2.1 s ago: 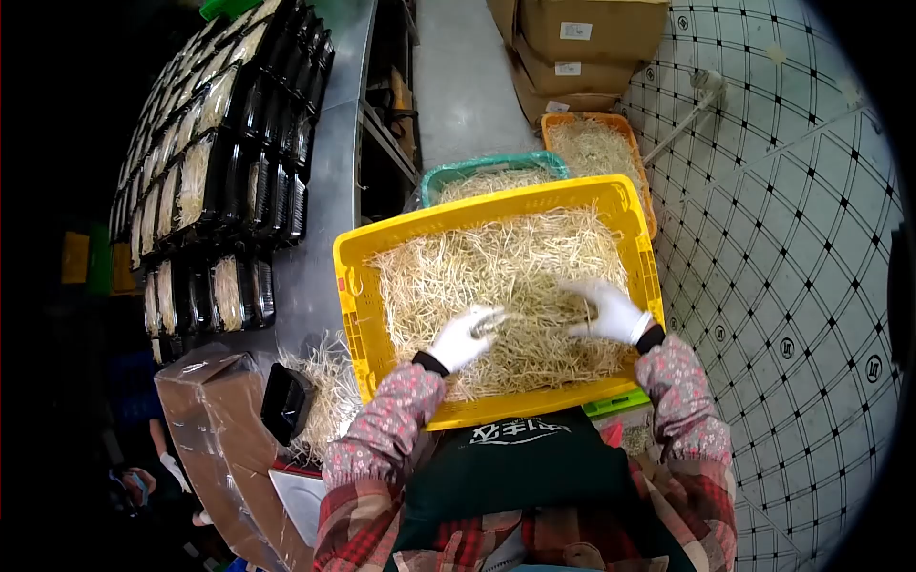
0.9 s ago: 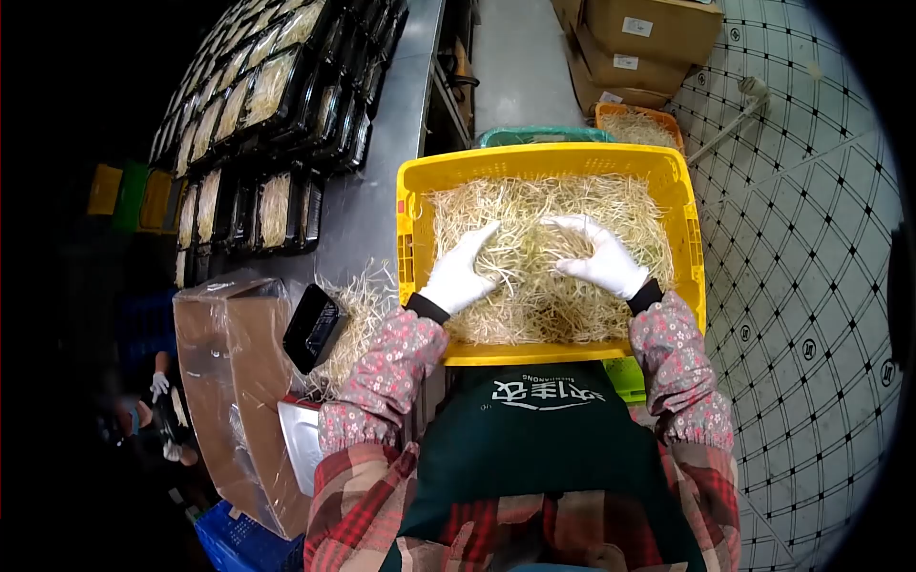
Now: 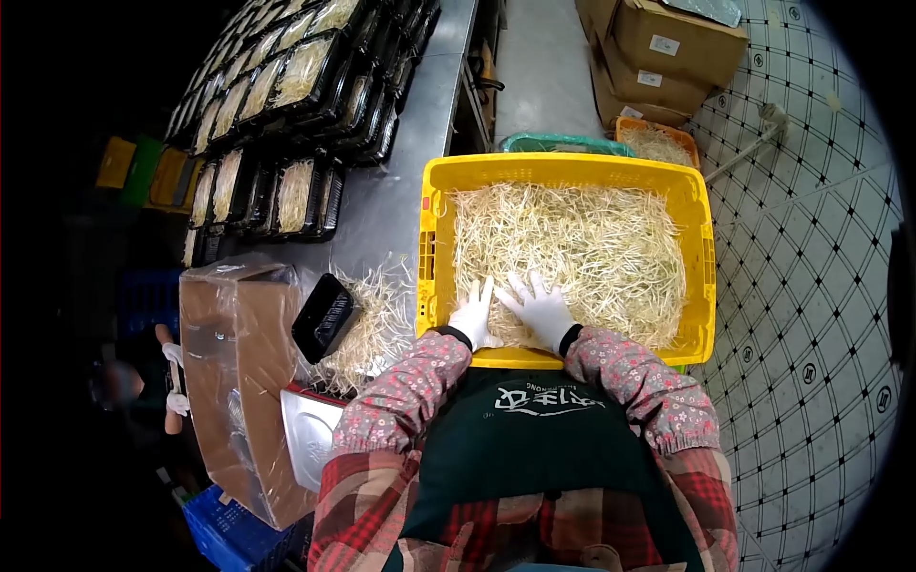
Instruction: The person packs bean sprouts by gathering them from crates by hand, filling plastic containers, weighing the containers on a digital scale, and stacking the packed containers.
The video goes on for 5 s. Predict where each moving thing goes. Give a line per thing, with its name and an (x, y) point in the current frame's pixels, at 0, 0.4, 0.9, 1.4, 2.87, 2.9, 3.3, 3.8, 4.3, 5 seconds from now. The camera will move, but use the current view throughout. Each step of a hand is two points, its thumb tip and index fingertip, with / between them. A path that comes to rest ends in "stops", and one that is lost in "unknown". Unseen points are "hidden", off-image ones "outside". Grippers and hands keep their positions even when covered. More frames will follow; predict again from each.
bunch of bean sprouts: (504, 307) (530, 269) (487, 208) (516, 294) (535, 259) (535, 255) (548, 243) (543, 240) (558, 217) (559, 217)
left hand: (496, 343)/(486, 277) (498, 304)/(502, 264) (489, 216)/(471, 201) (502, 328)/(495, 261) (514, 286)/(522, 226) (517, 282)/(520, 220) (490, 281)/(487, 255) (515, 317)/(530, 260) (542, 248)/(538, 194) (517, 265)/(545, 225)
right hand: (524, 328)/(501, 289) (561, 282)/(541, 241) (491, 213)/(493, 192) (544, 306)/(521, 258) (557, 290)/(557, 223) (562, 280)/(562, 216) (599, 231)/(603, 208) (558, 287)/(578, 211) (572, 240)/(573, 197) (575, 227)/(573, 203)

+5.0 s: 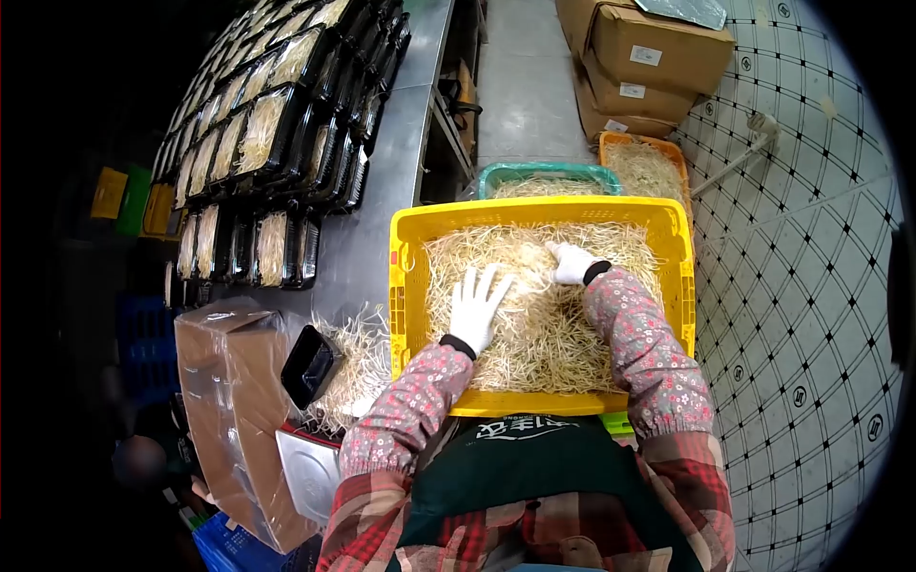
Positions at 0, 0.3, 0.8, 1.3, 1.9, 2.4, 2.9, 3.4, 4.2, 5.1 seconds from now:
black plastic container: (311, 366) (311, 366) (311, 366) (311, 366) (316, 368) (286, 450) (302, 493) (301, 489) (303, 485) (302, 476)
bunch of bean sprouts: (527, 267) (516, 278) (484, 306) (485, 304) (480, 296) (290, 431) (295, 482) (301, 491) (302, 477) (300, 469)
left hand: (486, 317)/(512, 278) (479, 331)/(462, 312) (476, 338)/(470, 321) (281, 405)/(278, 412) (304, 394)/(296, 397) (297, 464)/(267, 461) (302, 503)/(281, 499) (298, 506)/(284, 500) (300, 493)/(283, 487) (310, 485)/(276, 481)
right hand: (546, 273)/(545, 245) (515, 240)/(542, 223) (492, 317)/(501, 263) (498, 328)/(499, 275) (491, 322)/(478, 263) (300, 453)/(280, 445) (312, 509)/(293, 502) (310, 503)/(284, 496) (293, 469)/(287, 461) (300, 460)/(280, 457)

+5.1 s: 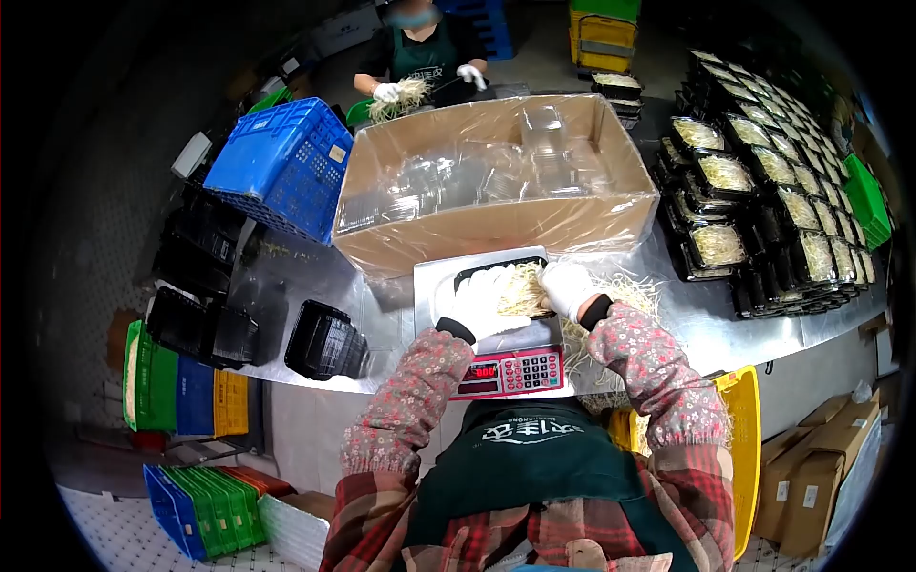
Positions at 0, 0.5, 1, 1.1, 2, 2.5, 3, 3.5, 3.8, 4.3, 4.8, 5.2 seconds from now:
clear plastic lid: hidden hidden hidden hidden hidden (504, 159) (505, 123) (535, 178) (471, 213) (488, 301) (498, 295) (500, 295)
left hand: (521, 320)/(509, 268) (510, 304)/(495, 264) (492, 308)/(475, 274) (511, 299)/(501, 268) (513, 293)/(511, 274) (496, 290)/(487, 265) (383, 262)/(417, 252) (416, 265)/(443, 256) (428, 256)/(435, 234) (481, 318)/(481, 303) (460, 279)/(461, 276) (463, 283)/(462, 274)
right hand: (546, 302)/(539, 271) (590, 247)/(591, 244) (532, 290)/(520, 258) (523, 296)/(515, 276) (494, 283)/(518, 253) (519, 173)/(526, 171) (542, 134)/(540, 130) (574, 168)/(578, 167) (525, 200)/(522, 191) (562, 266)/(554, 249) (534, 262)/(535, 259) (532, 262)/(537, 266)

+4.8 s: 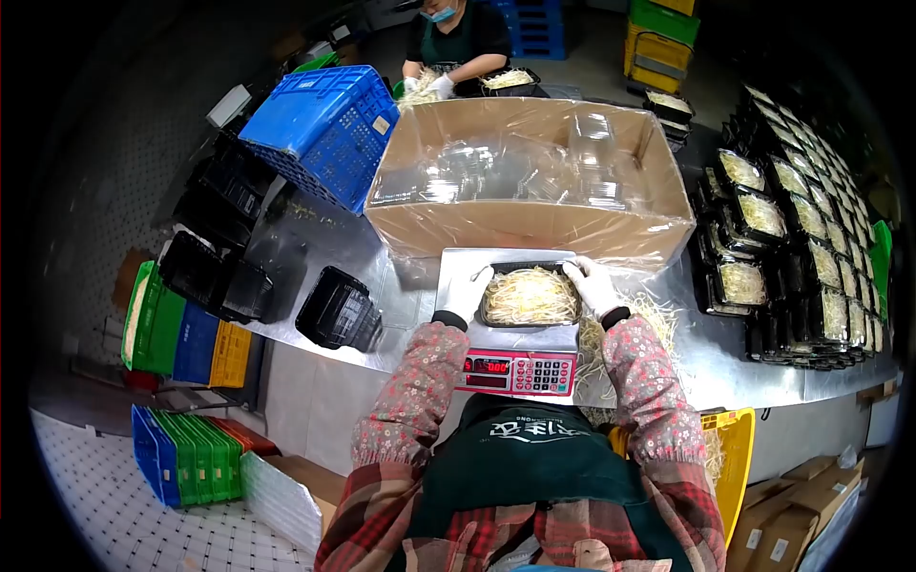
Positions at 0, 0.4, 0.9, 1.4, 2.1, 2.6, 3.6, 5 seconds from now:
black plastic container: (531, 296) (531, 297) (532, 293) (530, 286) (612, 306) (754, 275) stops
black plastic container: (334, 307) (334, 307) (334, 307) (334, 307) (334, 307) (334, 307) (331, 305) (653, 316)
clear plastic lid: (531, 295) (531, 296) (532, 291) (530, 284) (615, 304) (756, 273) stops
bunch of bean sprouts: (531, 296) (531, 299) (532, 294) (527, 287) (613, 306) (755, 274) stops
left hand: (489, 271)/(490, 268) (490, 275)/(491, 266) (492, 317)/(491, 313) (530, 314)/(547, 325) (515, 311)/(516, 308) (613, 364)/(623, 337) (341, 320)/(337, 315) (627, 543)/(622, 519)
right hand: (566, 267)/(566, 264) (562, 267)/(567, 271) (575, 312)/(582, 312) (534, 252)/(547, 239) (645, 304)/(640, 303) (761, 286)/(760, 293) (495, 339)/(493, 324) (666, 555)/(685, 562)

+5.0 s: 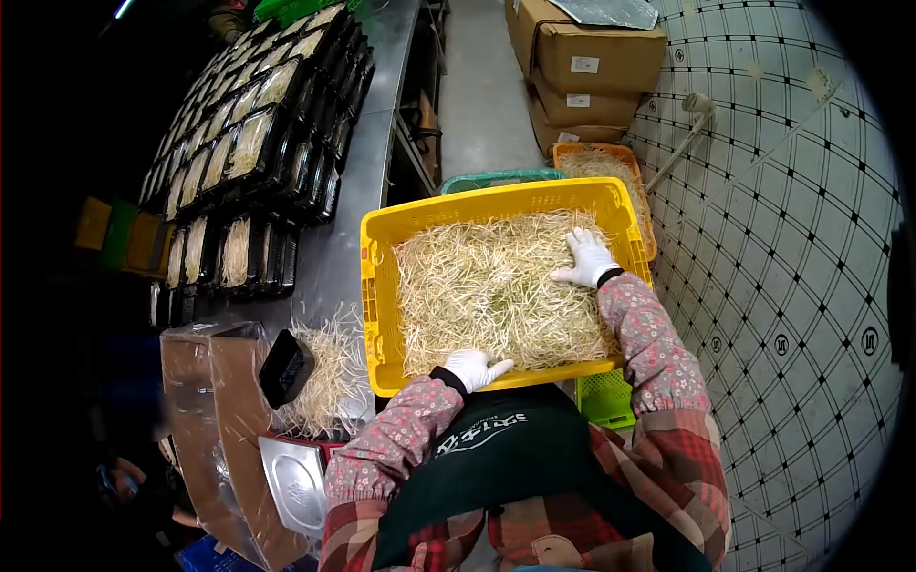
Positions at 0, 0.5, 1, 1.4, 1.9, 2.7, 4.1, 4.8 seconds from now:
left hand: (512, 366)/(492, 366) (541, 349)/(513, 370) (532, 313)/(537, 327) (520, 314)/(536, 339) (514, 313)/(542, 334) (455, 288)/(485, 289) (429, 301)/(423, 296) (432, 308)/(432, 302)
right hand: (555, 276)/(573, 233) (547, 274)/(569, 238) (541, 272)/(565, 248) (546, 284)/(571, 266) (550, 293)/(583, 279) (491, 350)/(489, 316) (511, 280)/(522, 254) (506, 295)/(512, 280)

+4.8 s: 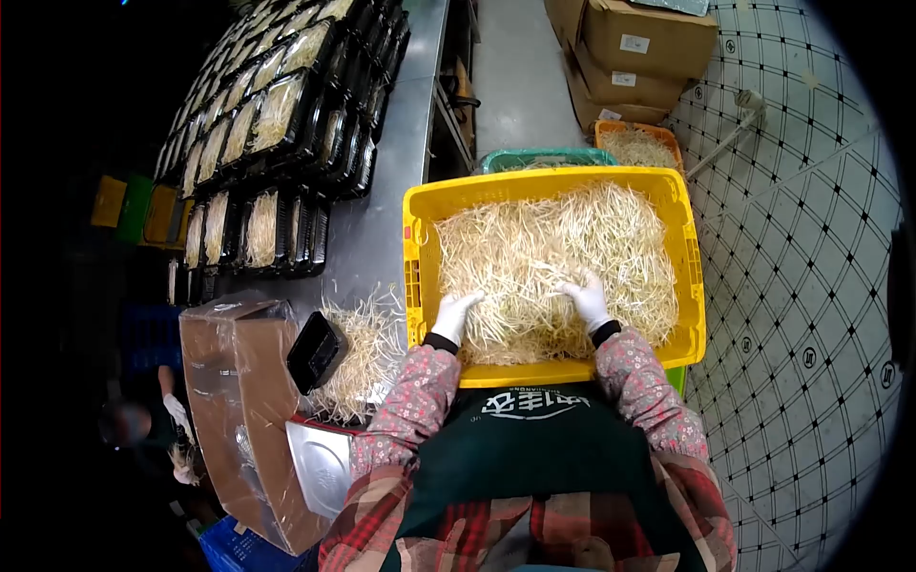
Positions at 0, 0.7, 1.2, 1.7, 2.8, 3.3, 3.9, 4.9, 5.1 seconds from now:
bunch of bean sprouts: (521, 290) (504, 272) (495, 287) (512, 299) (517, 278) (525, 270) (503, 277) (504, 268) (501, 277)
left hand: (481, 295)/(479, 286) (486, 279)/(485, 273) (491, 303)/(493, 292) (501, 355)/(505, 291) (511, 329)/(513, 270) (505, 295)/(494, 267) (477, 315)/(459, 273) (287, 375)/(272, 376) (304, 369)/(301, 376)
right hand: (559, 285)/(565, 269) (520, 260)/(530, 240) (495, 270)/(509, 240) (530, 349)/(515, 287) (533, 301)/(503, 235) (561, 266)/(555, 253) (543, 276)/(528, 233) (520, 293)/(523, 223) (518, 303)/(519, 241)

